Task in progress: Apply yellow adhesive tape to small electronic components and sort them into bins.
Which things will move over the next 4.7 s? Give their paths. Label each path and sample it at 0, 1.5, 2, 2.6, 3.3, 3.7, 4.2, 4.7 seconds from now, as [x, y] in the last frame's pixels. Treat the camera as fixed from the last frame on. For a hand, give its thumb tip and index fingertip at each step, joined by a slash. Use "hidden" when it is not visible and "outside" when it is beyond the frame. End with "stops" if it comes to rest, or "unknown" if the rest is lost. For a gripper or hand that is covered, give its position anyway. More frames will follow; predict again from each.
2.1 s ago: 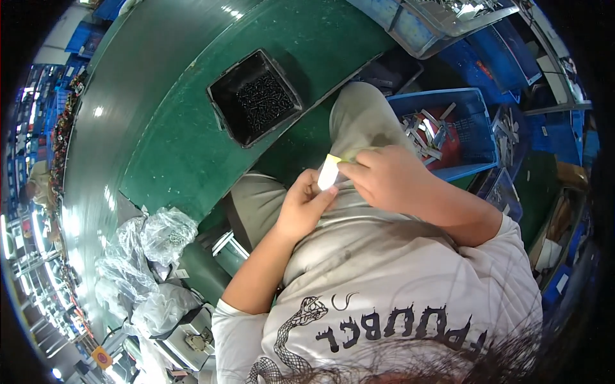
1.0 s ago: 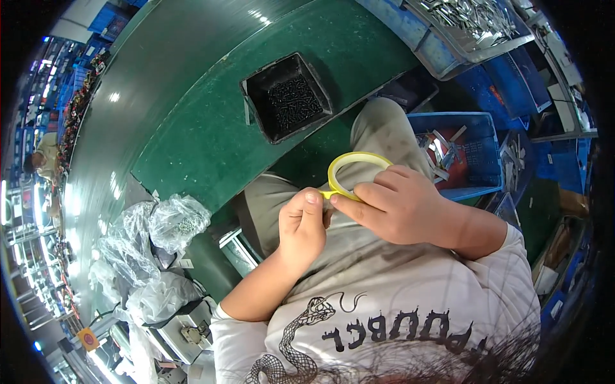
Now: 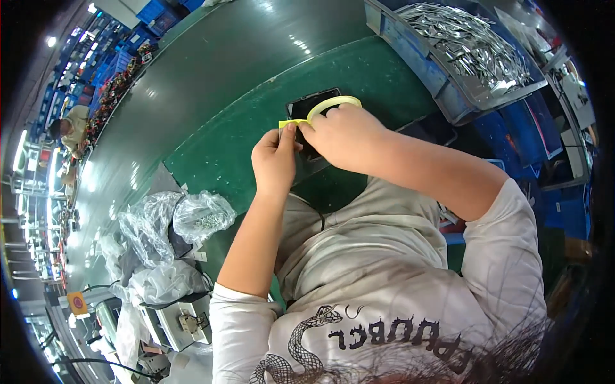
yellow tape roll: [334, 113] [322, 108] [396, 91] stops
flat metal strip: [286, 134] [277, 146] [273, 190] [323, 212] [455, 192] hidden hidden hidden
left hand: [291, 124]/[297, 140] [272, 114]/[275, 132] [257, 155]/[272, 174] [324, 199]/[335, 193] [336, 214]/[331, 188] [333, 211]/[330, 195] [329, 204]/[324, 192] [321, 195]/[315, 184]
right hand: [323, 141]/[315, 130] [301, 135]/[304, 129] [396, 106]/[384, 92] [337, 231]/[334, 231] [448, 198]/[461, 183] [471, 60]/[475, 48] [468, 51]/[464, 49] [466, 49]/[465, 48]

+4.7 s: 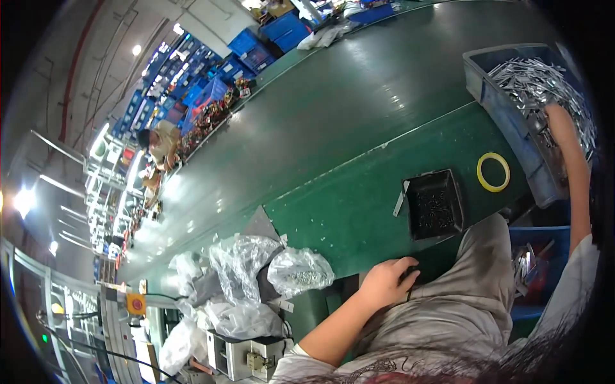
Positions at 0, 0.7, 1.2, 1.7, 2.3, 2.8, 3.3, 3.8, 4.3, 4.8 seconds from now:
flat metal strip: hidden hidden hidden [500, 191] [469, 238] [389, 273] [350, 272] [357, 267] [352, 274] [358, 278]
left hand: [416, 274]/[413, 263] [409, 262]/[405, 258] [417, 262]/[413, 257] [407, 260]/[403, 260] [396, 255]/[394, 261] [370, 253]/[396, 249] [350, 266]/[358, 268] [352, 262]/[361, 264] [350, 261]/[360, 265] [353, 266]/[363, 269]
right hand: [550, 114]/[549, 112] [542, 116]/[544, 115] [552, 102]/[553, 99] [509, 202]/[514, 200] [474, 242]/[483, 236] [425, 312]/[416, 311] unknown

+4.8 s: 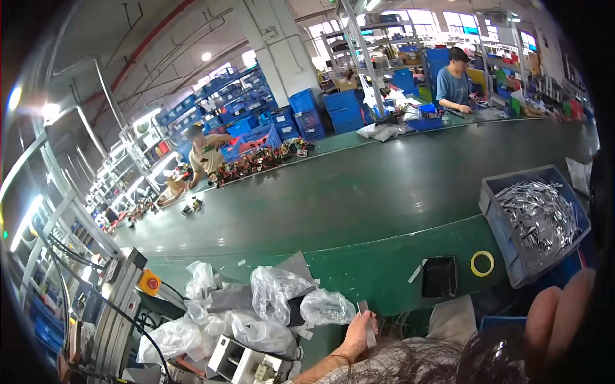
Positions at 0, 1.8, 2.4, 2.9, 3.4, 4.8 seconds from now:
yellow tape roll: [482, 263] [482, 263] [482, 263] [482, 263] [482, 263] [452, 293]
flat metal strip: [367, 323] hidden [353, 331] [358, 330] [360, 323] [400, 322]
left hand: [366, 312]/[373, 317] [357, 319]/[358, 322] [356, 316]/[359, 321] [356, 315]/[360, 318] [360, 309]/[364, 314] [407, 320]/[410, 319]

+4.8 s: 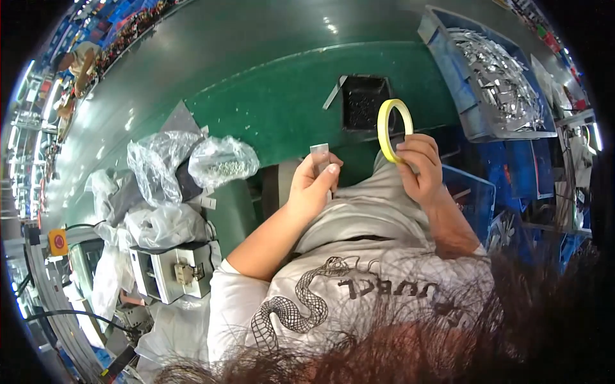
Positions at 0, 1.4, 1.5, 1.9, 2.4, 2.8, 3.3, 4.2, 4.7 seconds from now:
yellow tape roll: [395, 131] [349, 158] [350, 157] [351, 156] [351, 155] [355, 158] [364, 170] stops
flat metal strip: [322, 167] [311, 170] [313, 172] [313, 172] [314, 170] [314, 169] [332, 172] stops
left hand: [330, 164]/[336, 162] [338, 176]/[328, 162] [338, 177]/[333, 162] [338, 176]/[338, 162] [338, 175]/[336, 165] [335, 170]/[334, 161] [339, 176]/[339, 169] [346, 179]/[349, 176] [342, 172]/[349, 170]
right hand: [401, 160]/[401, 153] [350, 189]/[350, 179] [351, 189]/[351, 179] [352, 188]/[350, 177] [353, 187]/[350, 175] [353, 188]/[351, 177] [352, 193]/[352, 180] [355, 186]/[352, 175] [360, 179]/[359, 173]

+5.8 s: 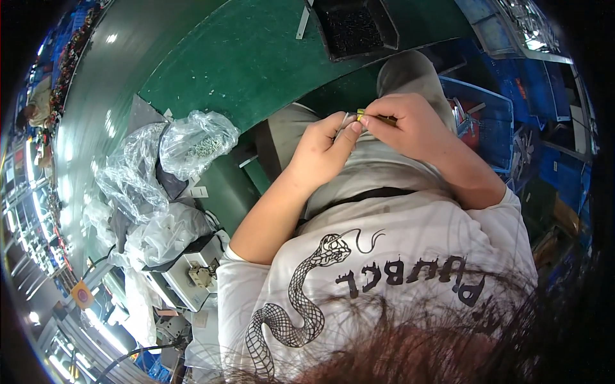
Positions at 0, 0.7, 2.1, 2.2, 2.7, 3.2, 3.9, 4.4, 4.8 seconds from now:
yellow tape roll: [378, 118] [377, 117] [372, 120] [368, 118] [372, 113] [377, 108] [386, 112] stops
flat metal strip: [344, 126] [343, 126] [334, 145] [334, 148] [329, 126] [335, 121] [341, 128] [340, 134] [339, 140]
left hand: [357, 126]/[356, 138] [357, 125]/[354, 137] [345, 122]/[351, 136] [343, 121]/[348, 139] [350, 129]/[342, 132] [343, 115]/[342, 123] [344, 117]/[346, 124] [336, 112]/[345, 121] [334, 112]/[346, 122]
right hand: [368, 122]/[370, 119] [368, 124]/[369, 119] [370, 127]/[359, 109] [371, 132]/[359, 114] [380, 138]/[360, 125] [387, 135]/[367, 121] [394, 134]/[377, 118] stops

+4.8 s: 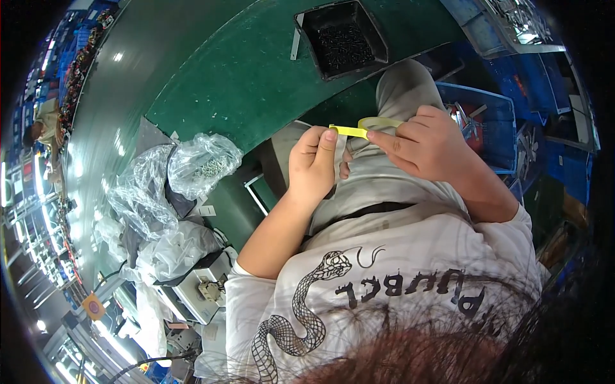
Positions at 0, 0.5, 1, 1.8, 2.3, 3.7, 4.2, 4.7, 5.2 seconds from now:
yellow tape roll: [381, 125] [381, 126] [379, 129] [376, 127] [371, 125] [368, 125] [358, 126] [366, 94] [335, 29]
flat metal strip: [337, 156] [336, 147] [334, 148] [344, 140] [343, 144] [340, 160] [334, 158] [325, 147] [288, 81]
left hand: [331, 130]/[343, 139] [351, 146]/[340, 137] [349, 145]/[335, 142] [352, 146]/[348, 120] [344, 141]/[342, 126] [335, 136]/[343, 137] [336, 135]/[335, 137] [326, 108]/[325, 109] [294, 41]/[287, 45]
right hand: [390, 149]/[371, 134] [386, 150]/[369, 135] [383, 149]/[368, 137] [384, 146]/[365, 133] [384, 146]/[363, 134] [380, 145]/[355, 132] [373, 147]/[348, 136] [374, 121]/[349, 110] [341, 52]/[313, 37]

